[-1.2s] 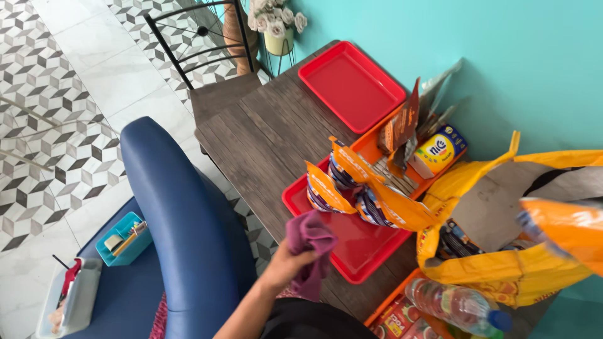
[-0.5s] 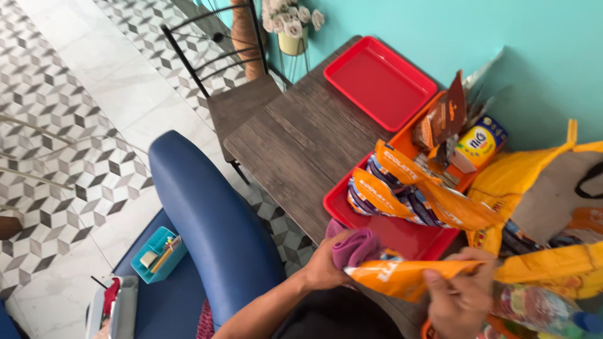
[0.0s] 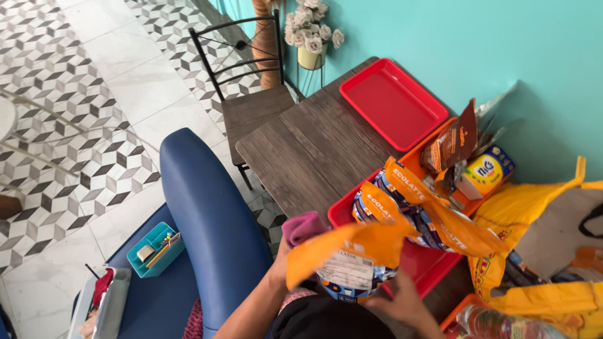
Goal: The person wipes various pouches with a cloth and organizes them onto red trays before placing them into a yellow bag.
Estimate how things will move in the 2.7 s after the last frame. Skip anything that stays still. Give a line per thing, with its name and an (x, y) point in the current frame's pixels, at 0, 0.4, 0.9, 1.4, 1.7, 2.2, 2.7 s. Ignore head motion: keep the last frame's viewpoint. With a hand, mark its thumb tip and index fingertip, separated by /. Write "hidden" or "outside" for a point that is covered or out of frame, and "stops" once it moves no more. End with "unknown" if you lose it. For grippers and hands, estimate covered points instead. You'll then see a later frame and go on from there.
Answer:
purple cloth: (303, 229) (317, 230) (315, 234) (352, 250) (352, 247) (368, 263) (328, 238)
orange Eco Latte hazelnut pouch: (347, 261) (365, 256) (371, 252) (391, 214) (399, 218) (404, 223) (394, 225)
left hand: (322, 243)/(324, 226) (335, 246)/(336, 226) (330, 243)/(330, 223) (365, 289)/(370, 265) (351, 276)/(366, 248) (359, 303)/(387, 279) (326, 253)/(331, 234)
right hand: (368, 302)/(380, 256) (378, 301)/(364, 261) (364, 303)/(359, 268) (363, 276)/(365, 252) stops

